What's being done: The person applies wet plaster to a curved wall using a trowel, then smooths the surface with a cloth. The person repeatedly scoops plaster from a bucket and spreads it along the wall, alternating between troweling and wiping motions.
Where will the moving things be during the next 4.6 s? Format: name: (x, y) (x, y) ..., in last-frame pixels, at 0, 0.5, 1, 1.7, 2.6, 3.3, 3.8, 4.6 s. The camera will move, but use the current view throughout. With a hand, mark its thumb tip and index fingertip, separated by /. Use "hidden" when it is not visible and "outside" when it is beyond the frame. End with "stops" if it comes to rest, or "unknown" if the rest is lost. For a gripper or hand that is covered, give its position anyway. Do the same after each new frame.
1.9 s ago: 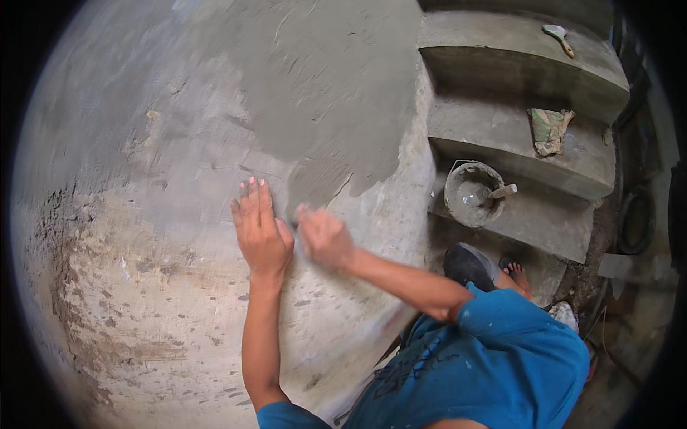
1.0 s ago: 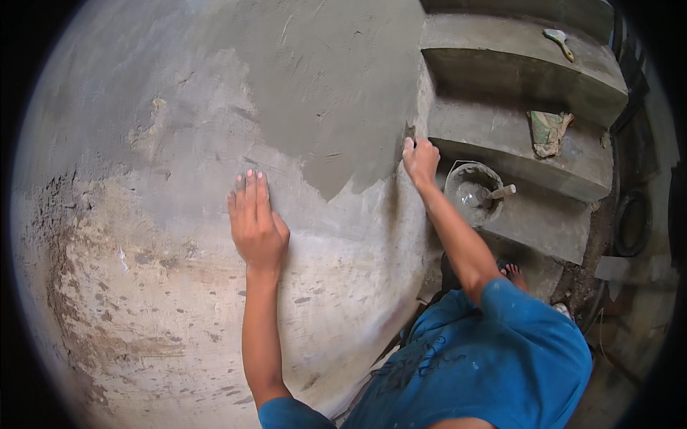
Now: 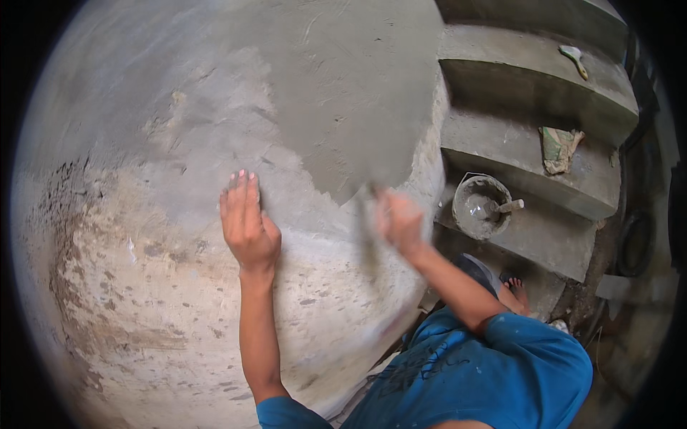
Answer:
small metal plastering trowel: (376, 193) (277, 189) (294, 212) (297, 177) (409, 173) (420, 156) (332, 188) (349, 207)
left hand: (253, 213)/(253, 175) (248, 215)/(240, 177) (231, 215)/(221, 176) (239, 211)/(231, 174) stops
right hand: (379, 203)/(379, 198) (294, 223)/(292, 200) (303, 230)/(297, 215) (315, 200)/(315, 188) (406, 171)/(411, 176) (420, 155)/(424, 157) (346, 204)/(347, 186) (362, 219)/(366, 210)

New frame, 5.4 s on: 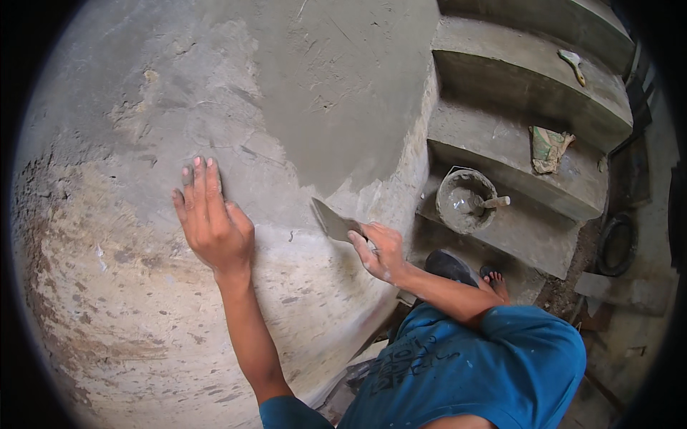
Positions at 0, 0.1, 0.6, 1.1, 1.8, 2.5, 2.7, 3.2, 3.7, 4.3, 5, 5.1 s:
small metal plastering trowel: (337, 224) (348, 218) (391, 178) (394, 189) (326, 199) (379, 200) (391, 159) (387, 144) (431, 205) (469, 211) hidden hidden
crumpled beige and green cloth: (549, 149) (549, 149) (549, 149) (549, 149) (549, 149) (549, 149) (549, 149) (549, 149) (549, 149) (549, 149) (532, 194) (513, 232)
left hand: (217, 205)/(210, 161) (217, 205)/(212, 160) (221, 200)/(217, 157) (223, 198)/(218, 153) (225, 193)/(222, 148) (228, 190)/(224, 144) (229, 188)/(226, 143) (232, 186)/(229, 142) (227, 192)/(227, 144) (231, 195)/(228, 156) (349, 228)/(333, 207) (447, 249)/(431, 233)
right hand: (351, 236)/(355, 232) (364, 227)/(368, 225) (389, 198)/(392, 184) (396, 196)/(401, 198) (342, 222)/(333, 207) (386, 210)/(385, 206) (389, 167)/(395, 172) (374, 168)/(377, 157) (436, 220)/(438, 208) (513, 207)/(518, 217) (537, 209)/(538, 198) (520, 247)/(520, 232)

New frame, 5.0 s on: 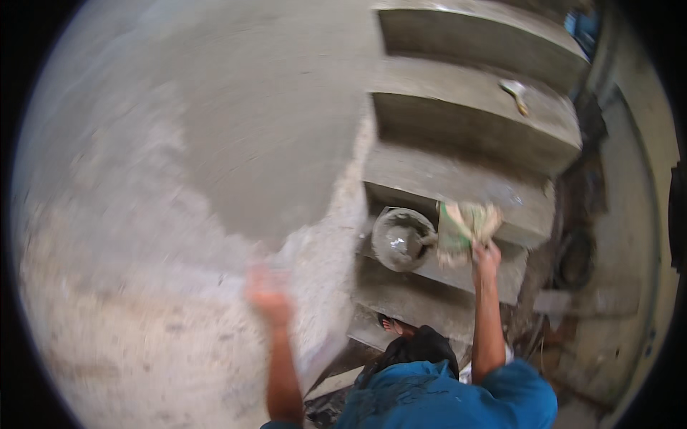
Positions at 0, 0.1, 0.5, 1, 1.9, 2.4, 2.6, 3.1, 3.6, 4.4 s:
crumpled beige and green cloth: (466, 230) (443, 270) (428, 349) (363, 299) (305, 229) (265, 256) (279, 209) (297, 218) (257, 241) (271, 237)
left hand: (276, 272)/(261, 252) (376, 290)/(362, 274) (419, 341)/(419, 329) (312, 308)/(298, 285) (215, 261)/(207, 226) (199, 251)/(195, 214) (198, 252)/(194, 213) (198, 250)/(197, 211) (199, 248)/(198, 211) (223, 243)/(227, 207)
right hand: (473, 243)/(475, 231) (455, 282)/(455, 267) (442, 343)/(428, 314) (363, 311)/(360, 295) (278, 248)/(289, 232) (264, 250)/(263, 233) (270, 237)/(271, 218) (280, 235)/(283, 220) (265, 234)/(261, 217) (296, 226)/(301, 210)

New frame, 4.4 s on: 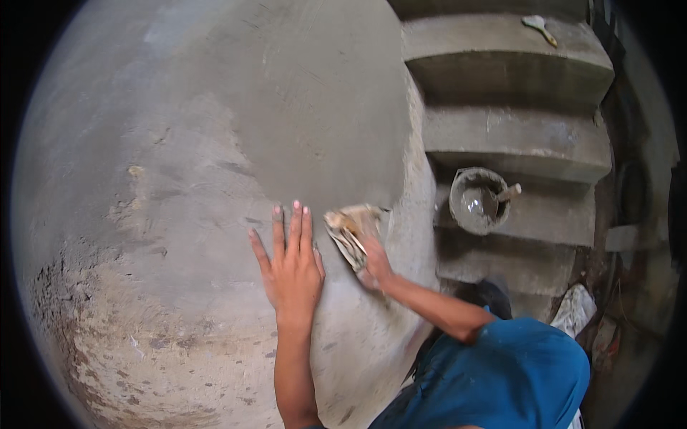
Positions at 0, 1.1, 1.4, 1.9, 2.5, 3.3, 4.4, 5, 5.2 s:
crumpled beige and green cloth: (354, 231) (387, 200) (397, 160) (407, 158) (385, 195) (392, 178) (411, 146) (356, 251) (347, 175)
left hand: (309, 249)/(304, 211) (326, 244)/(322, 207) (339, 239)/(334, 203) (358, 225)/(357, 186) (364, 215)/(357, 176) (363, 220)/(353, 180) (357, 238)/(338, 198) (320, 258)/(281, 220) (288, 270)/(247, 234)
right hand: (375, 212)/(376, 195) (392, 194)/(389, 184) (391, 194)/(389, 184) (397, 190)/(395, 182) (391, 201)/(391, 184) (392, 188)/(391, 170) (405, 181)/(403, 174) (354, 245)/(348, 224) (344, 225)/(338, 206)

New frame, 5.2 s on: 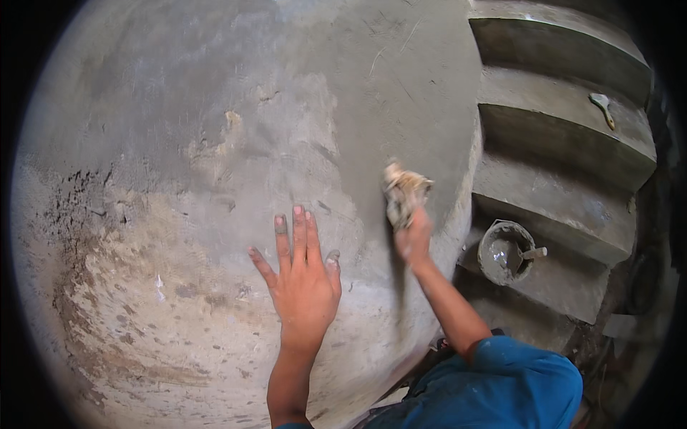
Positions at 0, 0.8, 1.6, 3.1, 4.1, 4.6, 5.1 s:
crumpled beige and green cloth: (405, 193) (393, 189) (425, 212) (477, 300) (477, 335) (526, 350) (524, 339)
left hand: (332, 262)/(307, 216) (315, 262)/(307, 213) (327, 258)/(325, 211) (449, 317)/(436, 306) (456, 338)/(457, 335) (506, 347)/(505, 342) (506, 342)/(498, 343)
right hand: (388, 237)/(388, 218) (382, 231)/(385, 211) (412, 250)/(414, 233) (481, 303)/(477, 293) (473, 342)/(481, 321) (528, 354)/(531, 333) (528, 339)/(529, 322)

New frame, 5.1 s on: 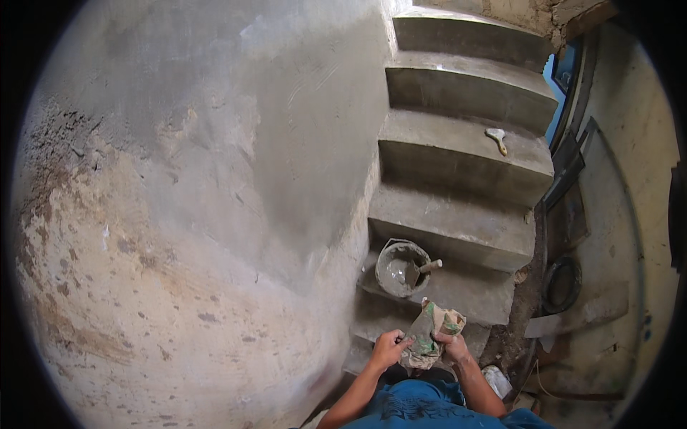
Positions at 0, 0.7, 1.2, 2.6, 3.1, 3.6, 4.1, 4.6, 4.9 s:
crumpled beige and green cloth: (430, 335) (430, 296) (421, 261) (336, 209) (351, 187) (368, 189) (420, 211) (444, 213) (444, 213)
left hand: (413, 339)/(406, 342) (371, 278)/(363, 260) (353, 257)/(347, 234) (329, 235)/(333, 210) (330, 239)/(332, 212) (334, 238)/(335, 209) (364, 286)/(354, 264) (377, 303)/(368, 290) (374, 322)/(365, 312)
right hand: (435, 334)/(432, 320) (427, 294)/(432, 284) (410, 265)/(415, 254) (338, 208)/(345, 202) (349, 199)/(354, 198) (357, 196)/(359, 200) (423, 200)/(425, 205) (423, 274)/(429, 267) (416, 284)/(421, 278)

